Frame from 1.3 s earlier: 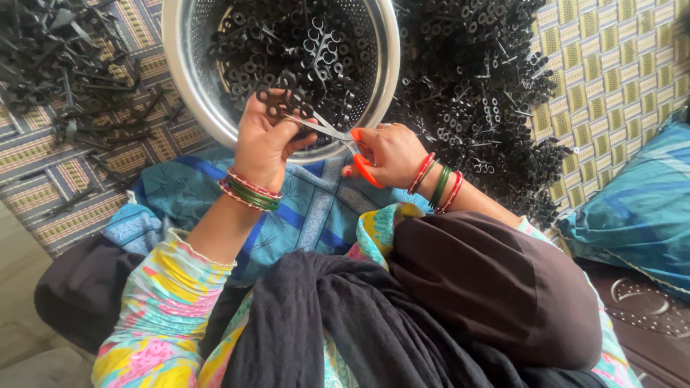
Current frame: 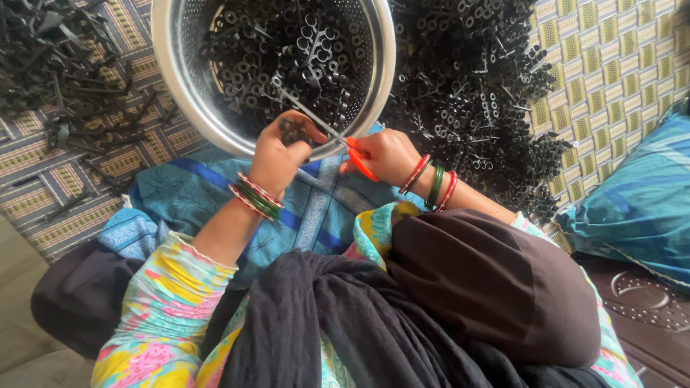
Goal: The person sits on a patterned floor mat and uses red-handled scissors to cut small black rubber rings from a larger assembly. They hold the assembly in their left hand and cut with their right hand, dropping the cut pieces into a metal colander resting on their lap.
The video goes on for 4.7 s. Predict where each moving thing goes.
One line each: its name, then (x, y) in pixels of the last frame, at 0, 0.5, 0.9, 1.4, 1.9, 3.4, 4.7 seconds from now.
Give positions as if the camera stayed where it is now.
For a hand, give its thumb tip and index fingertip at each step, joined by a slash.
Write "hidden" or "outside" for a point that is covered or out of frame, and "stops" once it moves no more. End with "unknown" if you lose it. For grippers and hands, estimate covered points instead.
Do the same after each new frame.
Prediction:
red-handled scissors: (339, 138) (337, 143) (338, 147) (338, 142) (339, 139) (340, 124) (334, 142)
black rubber ring assembly: (294, 130) (290, 110) (295, 117) (307, 124) (321, 145) hidden hidden
black rubber ring assembly: hidden hidden hidden hidden hidden (252, 84) (293, 131)
left hand: (310, 144)/(313, 126) (298, 121)/(290, 112) (302, 126)/(291, 121) (308, 133)/(301, 123) (321, 150)/(316, 126) (248, 79)/(253, 60) (313, 139)/(304, 119)
right hand: (342, 167)/(352, 155) (345, 177)/(348, 149) (344, 183)/(344, 155) (343, 177)/(352, 165) (345, 169)/(340, 163) (340, 156)/(355, 155) (336, 171)/(349, 149)

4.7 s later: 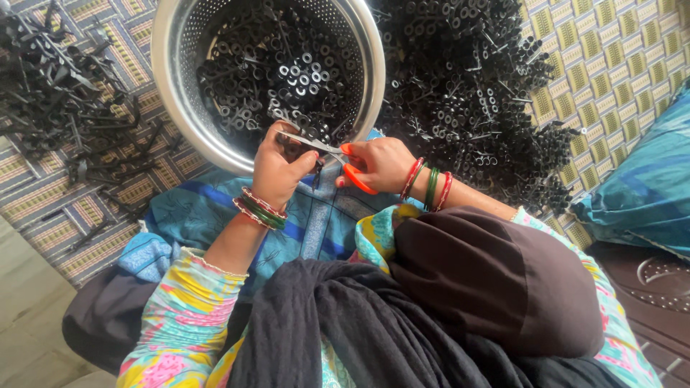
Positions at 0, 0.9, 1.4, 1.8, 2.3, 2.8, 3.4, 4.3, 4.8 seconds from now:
red-handled scissors: (335, 153) (339, 140) (336, 154) (336, 156) (336, 151) (344, 138) (346, 129) (339, 144) (338, 148)
black rubber ring assembly: (294, 147) (283, 121) (291, 136) (299, 137) (312, 142) (147, 85) hidden hidden hidden
black rubber ring assembly: hidden hidden hidden hidden hidden hidden hidden (293, 125) (301, 143)
left hand: (314, 152)/(304, 134) (287, 135)/(286, 122) (299, 138)/(292, 131) (305, 142)/(297, 133) (315, 149)/(308, 134) (158, 90)/(168, 89) (247, 57)/(208, 57) (309, 135)/(299, 123) (320, 150)/(309, 133)
right hand: (339, 181)/(351, 159) (343, 173)/(355, 160) (343, 187)/(351, 163) (340, 186)/(356, 172) (341, 178)/(356, 175) (344, 166)/(360, 175) (347, 159)/(357, 169) (343, 173)/(367, 157) (343, 175)/(353, 156)

